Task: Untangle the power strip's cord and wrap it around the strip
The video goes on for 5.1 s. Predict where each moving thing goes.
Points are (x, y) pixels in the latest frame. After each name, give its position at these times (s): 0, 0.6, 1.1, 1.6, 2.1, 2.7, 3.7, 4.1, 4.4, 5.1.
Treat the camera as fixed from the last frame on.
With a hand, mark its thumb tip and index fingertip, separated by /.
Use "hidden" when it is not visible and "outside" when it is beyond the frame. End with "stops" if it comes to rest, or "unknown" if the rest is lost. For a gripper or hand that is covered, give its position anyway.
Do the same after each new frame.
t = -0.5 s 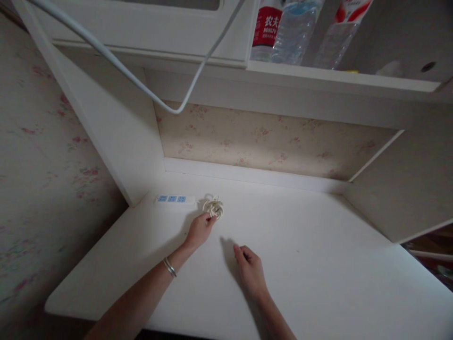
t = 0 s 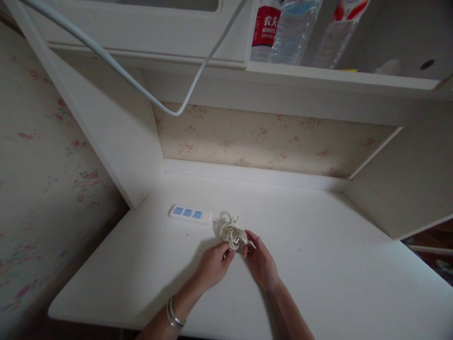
white power strip with blue sockets and cord: (190, 214) (191, 213) (192, 214) (185, 225) (184, 225) (181, 221) (183, 219) (184, 219) stops
left hand: (234, 251)/(235, 256) (223, 232)/(225, 226) (226, 234)/(233, 230) (224, 242)/(233, 231) (225, 238)/(234, 234) (226, 237)/(231, 239) (229, 255)/(230, 239) (226, 254)/(230, 242) (225, 261)/(230, 247) (233, 259)/(230, 247)
right hand: (258, 239)/(246, 233) (245, 244)/(238, 241) (250, 234)/(246, 245) (234, 249)/(235, 257) (234, 254)/(233, 256) (231, 256)/(231, 239) (235, 252)/(228, 243) (241, 251)/(232, 246) (240, 250)/(234, 251) (239, 250)/(237, 252)

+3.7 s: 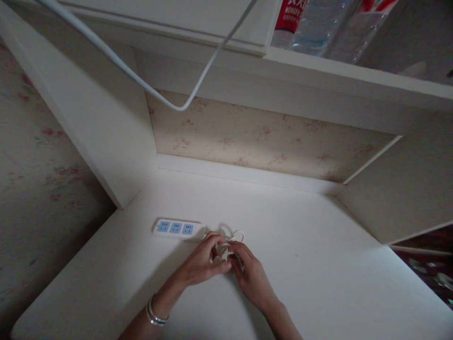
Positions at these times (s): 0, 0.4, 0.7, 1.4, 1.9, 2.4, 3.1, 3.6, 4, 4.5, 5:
left hand: (227, 265)/(228, 247) (224, 263)/(228, 250) (223, 271)/(228, 255) (230, 269)/(227, 255) (220, 277)/(225, 253) (220, 259)/(228, 243) (219, 250)/(221, 235) (214, 236)/(214, 232) (207, 233)/(210, 230) (203, 233)/(208, 229) (201, 227)/(202, 225)
right hand: (233, 261)/(226, 252) (239, 259)/(230, 254) (238, 258)/(233, 260) (238, 259)/(235, 262) (238, 261)/(237, 262) (240, 249)/(234, 249) (236, 239)/(232, 239) (235, 242)/(231, 240) (236, 240)/(232, 239) (236, 240)/(231, 237) (240, 240)/(241, 229)

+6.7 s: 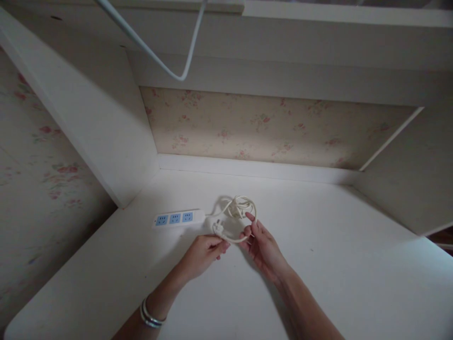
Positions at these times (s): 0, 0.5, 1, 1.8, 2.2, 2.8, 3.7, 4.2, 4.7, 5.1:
white power strip with blue sockets and cord: (177, 219) (177, 219) (169, 220) (152, 222) (151, 222) (152, 219) (154, 221) (156, 222) stops
left hand: (228, 243)/(226, 257) (218, 230)/(220, 228) (218, 223)/(219, 213) (220, 228)/(211, 209) (211, 221)/(210, 216) (208, 232)/(215, 220) (217, 233)/(223, 224) (222, 234)/(230, 227) (225, 233)/(231, 232) (222, 232)/(220, 239)
right hand: (254, 222)/(247, 215) (263, 226)/(255, 222) (240, 257)/(232, 250) (246, 238)/(244, 238) (244, 238)/(242, 237) (246, 236)/(242, 233) (248, 232)/(245, 230) (248, 231)/(245, 229) (235, 242)/(231, 237) (231, 243)/(231, 238)

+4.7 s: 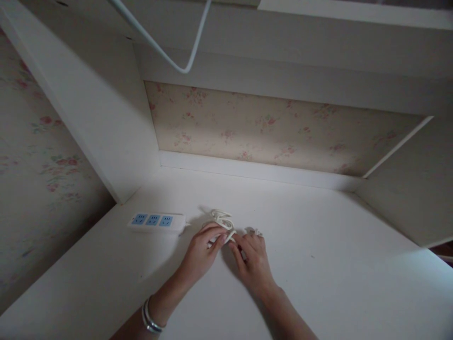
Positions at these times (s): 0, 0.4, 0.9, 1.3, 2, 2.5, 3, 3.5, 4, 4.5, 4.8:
white power strip with blue sockets and cord: (156, 221) (154, 223) (173, 230) (181, 232) (180, 233) (179, 233) (180, 233) (181, 233) (181, 232) (166, 228) (161, 228)
left hand: (225, 236)/(230, 235) (222, 235)/(220, 242) (210, 225)/(211, 235) (224, 243)/(219, 257) (219, 232)/(216, 248) (202, 221)/(204, 239) (213, 232)/(215, 247) (230, 252)/(232, 264) (225, 250)/(233, 237) (213, 235)/(215, 234) (208, 233)/(210, 232)
right hand: (235, 246)/(230, 240) (231, 246)/(231, 241) (255, 231)/(249, 227) (257, 225)/(254, 223) (255, 227)/(252, 225) (260, 226)/(258, 224) (244, 237)/(240, 237) (233, 260)/(226, 247) (245, 263)/(239, 264) (287, 223)/(288, 223) (296, 222)/(297, 224)

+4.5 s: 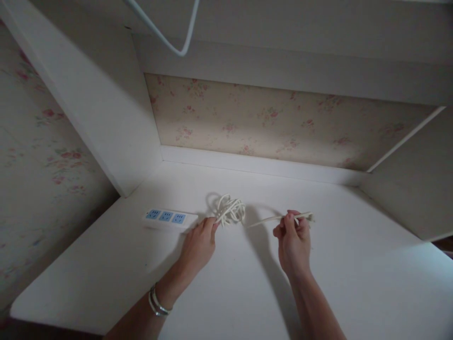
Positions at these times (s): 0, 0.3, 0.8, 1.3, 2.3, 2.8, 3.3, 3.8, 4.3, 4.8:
white power strip with blue sockets and cord: (169, 218) (164, 219) (160, 219) (161, 218) (143, 215) (140, 216) stops
left hand: (215, 226)/(217, 226) (210, 224)/(212, 224) (207, 224)/(211, 218) (226, 233)/(229, 220) (227, 232)/(229, 228) (233, 240)/(231, 224) (232, 238)/(233, 225) (227, 228)/(229, 220) (227, 227)/(229, 223) (226, 226)/(229, 226)
right hand: (288, 214)/(290, 215) (298, 215)/(299, 216) (290, 212)/(289, 216) (269, 213)/(266, 219) (268, 218)/(264, 220) (258, 223)/(253, 226) (244, 230)/(240, 231) (279, 213)/(266, 208) (272, 214)/(269, 216) (273, 214)/(271, 212)

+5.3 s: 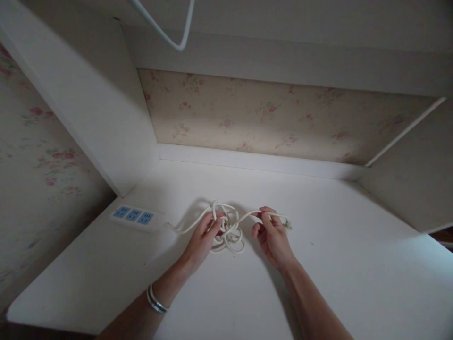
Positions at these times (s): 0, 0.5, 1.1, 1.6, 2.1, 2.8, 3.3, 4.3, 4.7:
left hand: (221, 219)/(225, 217) (222, 219)/(225, 217) (221, 219)/(225, 220) (216, 216)/(220, 214) (225, 223)/(228, 222) (226, 225)/(227, 224) (228, 229)/(229, 230) (231, 235)/(232, 238) (233, 237)/(232, 239)
right hand: (264, 213)/(261, 210) (259, 216)/(252, 217) (256, 213)/(249, 210) (272, 210)/(268, 215) (245, 223)/(243, 221) (259, 215)/(244, 216) (239, 230)/(237, 220) (252, 214)/(243, 214) (247, 218)/(237, 219)

